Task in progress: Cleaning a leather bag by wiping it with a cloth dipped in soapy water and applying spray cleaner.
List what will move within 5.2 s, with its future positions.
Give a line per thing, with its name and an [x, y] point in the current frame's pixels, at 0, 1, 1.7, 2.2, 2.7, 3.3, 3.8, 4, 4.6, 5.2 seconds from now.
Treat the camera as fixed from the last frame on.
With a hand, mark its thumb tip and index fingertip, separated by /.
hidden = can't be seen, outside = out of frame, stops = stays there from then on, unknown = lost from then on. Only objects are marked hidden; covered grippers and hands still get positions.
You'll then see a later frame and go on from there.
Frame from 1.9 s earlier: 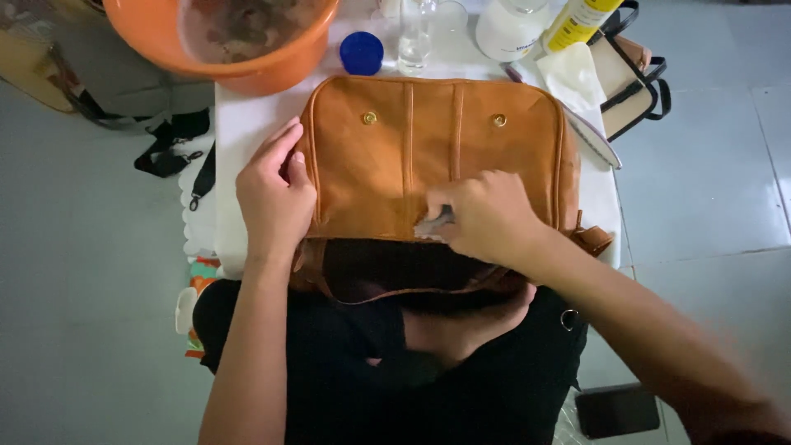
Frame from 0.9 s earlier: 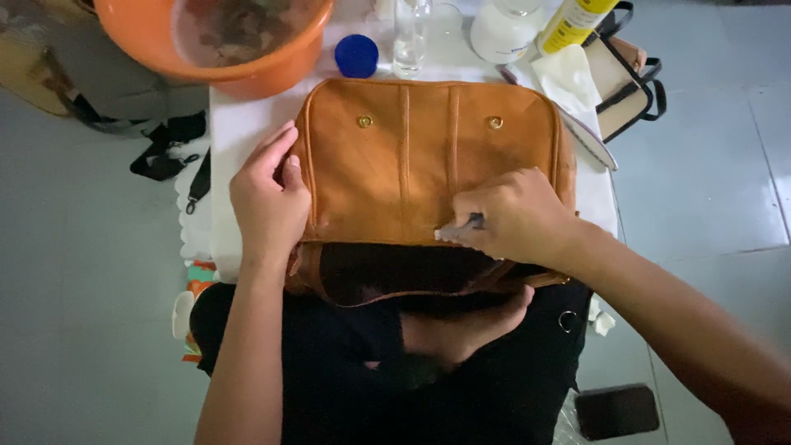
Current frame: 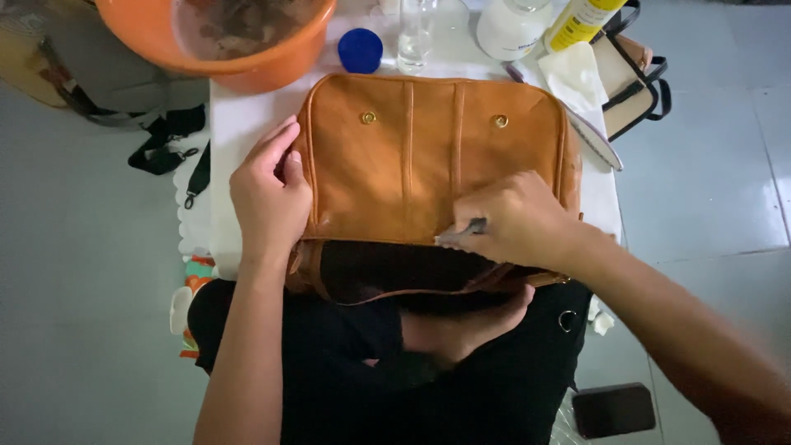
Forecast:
small pale cleaning cloth: [459, 234] [438, 230] [502, 213] [435, 220] [455, 223] [429, 221] [450, 219] [435, 217] [441, 171] [441, 192]
right hand: [449, 230]/[471, 235] [431, 234]/[453, 234] [487, 209]/[506, 205] [436, 225]/[446, 212] [453, 237]/[459, 223] [427, 230]/[440, 220] [449, 228]/[456, 218] [430, 224]/[441, 215] [437, 177]/[449, 170] [440, 191]/[452, 186]

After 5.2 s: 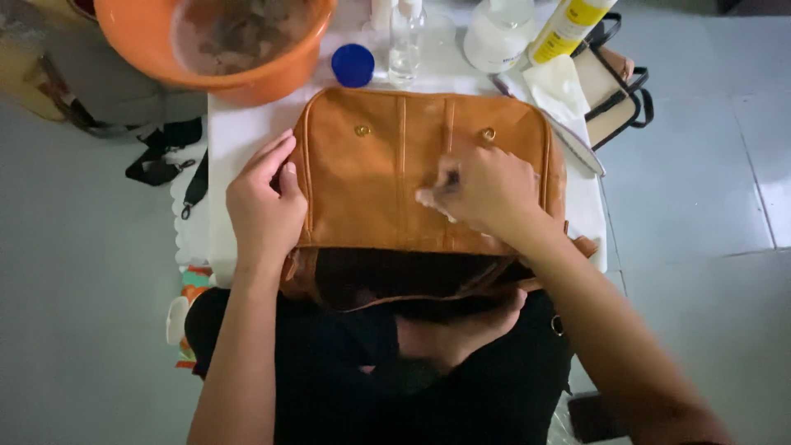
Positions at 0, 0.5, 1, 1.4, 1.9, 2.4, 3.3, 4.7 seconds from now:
small pale cleaning cloth: [435, 195] [457, 233] [442, 235] [441, 242] [418, 249] [423, 246] [468, 271] [408, 252]
left hand: [290, 167]/[296, 136] [290, 167]/[297, 138] [291, 166]/[298, 137] [291, 166]/[299, 138] [291, 169]/[298, 138] [292, 168]/[298, 138] [289, 164]/[294, 139] [360, 241]/[373, 226]
right hand: [433, 195]/[445, 190] [446, 231]/[456, 226] [444, 238]/[464, 232] [440, 241]/[449, 237] [406, 240]/[430, 250] [416, 247]/[431, 245] [457, 275]/[461, 266] [406, 250]/[403, 246]

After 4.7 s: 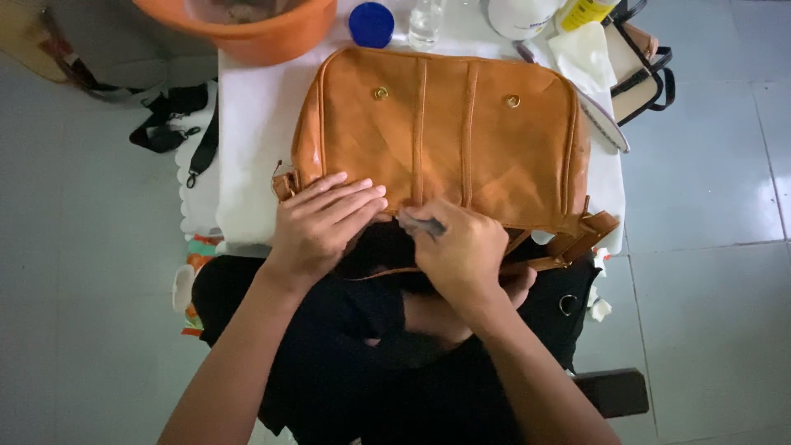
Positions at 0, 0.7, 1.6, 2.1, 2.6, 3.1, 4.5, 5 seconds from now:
small pale cleaning cloth: [419, 224] [394, 211] [407, 215] [416, 209] [405, 217] [448, 230] [433, 224] [428, 217]
right hand: [417, 221]/[414, 216] [390, 215]/[391, 203] [404, 213]/[405, 210] [419, 207]/[433, 211] [409, 215]/[416, 213] [445, 220]/[458, 221] [432, 228]/[441, 220] [432, 221]/[438, 219]

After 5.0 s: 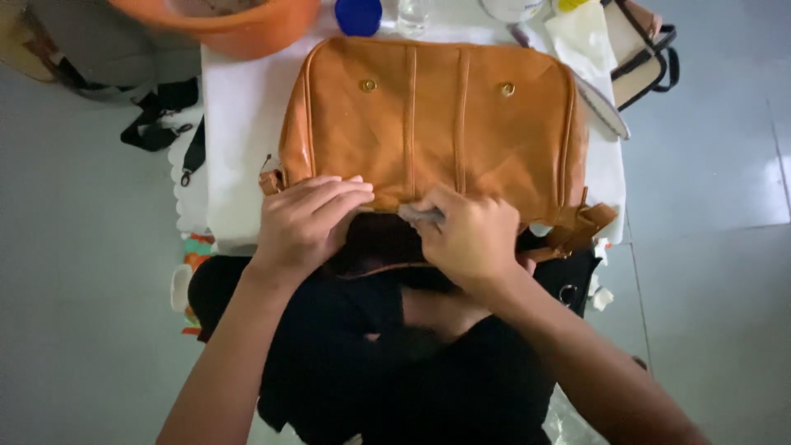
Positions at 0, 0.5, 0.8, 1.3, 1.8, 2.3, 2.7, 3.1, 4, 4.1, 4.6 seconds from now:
small pale cleaning cloth: [420, 215] [431, 202] [537, 152] [532, 124] [495, 174] [483, 182] [504, 143] [669, 173] [494, 349] [519, 348] [564, 155]
left hand: [365, 196]/[369, 198] [365, 195]/[369, 197] [369, 194]/[370, 197] [364, 194]/[368, 196] [365, 195]/[366, 197] [363, 194]/[365, 194] [367, 202]/[368, 199] [405, 253]/[392, 224] [508, 363]/[498, 344] [503, 351]/[483, 339] [479, 199]/[469, 187]
right hand: [425, 219]/[430, 218] [436, 208]/[441, 197] [536, 155]/[549, 151] [535, 129]/[550, 115] [502, 163]/[524, 166] [489, 194]/[488, 182] [488, 153]/[511, 149] [715, 116]/[715, 102] [514, 381]/[526, 371] [555, 370]/[561, 361] [555, 156]/[559, 173]

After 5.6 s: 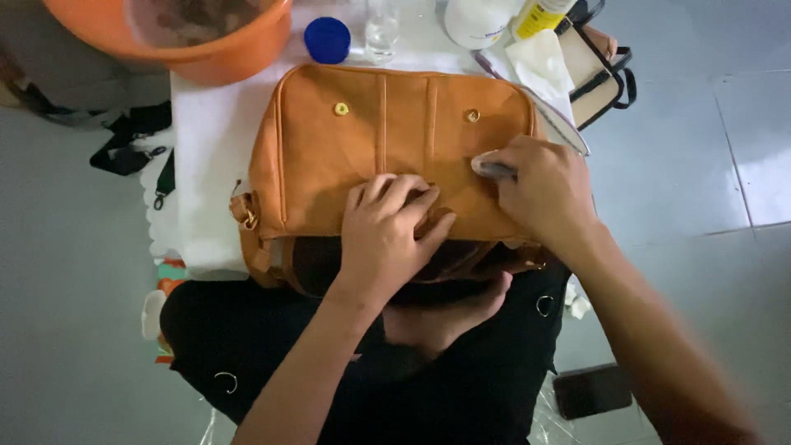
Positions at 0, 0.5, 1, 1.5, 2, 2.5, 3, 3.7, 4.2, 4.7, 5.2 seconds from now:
small pale cleaning cloth: [491, 166] [483, 166] [480, 154] [449, 120] [434, 155] [483, 223] [504, 208] [474, 229] [456, 229] [449, 229] [439, 222]
left hand: [457, 213]/[440, 188] [453, 211]/[439, 188] [458, 211]/[439, 188] [451, 215]/[437, 188] [450, 217]/[436, 192] [452, 216]/[434, 188] [453, 223]/[437, 192] [460, 240]/[438, 193] [454, 238]/[441, 195] stops
right hand: [497, 178]/[487, 174] [472, 178]/[467, 173] [471, 182]/[468, 167] [471, 139]/[467, 123] [456, 154]/[446, 150] [521, 243]/[482, 222] [547, 211]/[510, 210] [508, 238]/[478, 228] [477, 231]/[469, 229] [480, 228]/[460, 229] [468, 224]/[452, 224]

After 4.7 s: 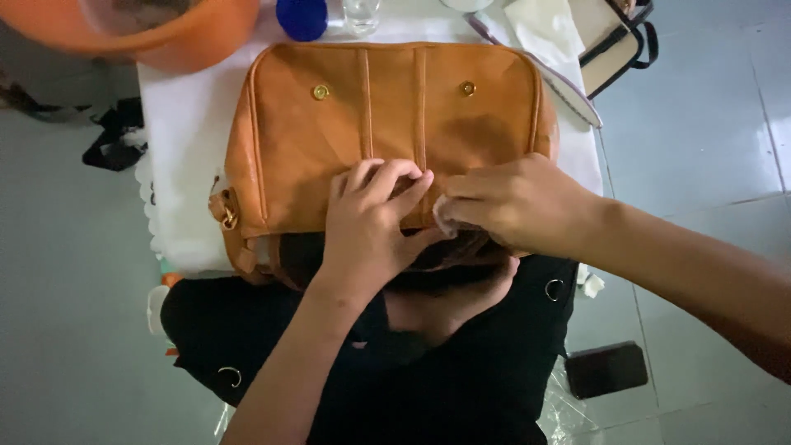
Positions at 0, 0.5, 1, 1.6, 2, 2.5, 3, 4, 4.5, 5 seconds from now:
small pale cleaning cloth: [445, 215] [433, 207] [508, 107] [403, 208] [397, 206] [396, 197] [389, 140] [384, 163] [380, 130] [379, 122]
left hand: [450, 226]/[434, 183] [447, 229]/[435, 184] [260, 145]/[236, 103] [269, 89]/[250, 58] stops
right hand: [479, 212]/[457, 214] [465, 209]/[447, 210] [526, 129]/[507, 98] [418, 180]/[398, 197] [413, 198]/[402, 202] [426, 196]/[393, 198] [413, 149]/[391, 143] [413, 137]/[378, 137] [413, 126]/[388, 109] [403, 130]/[395, 127]

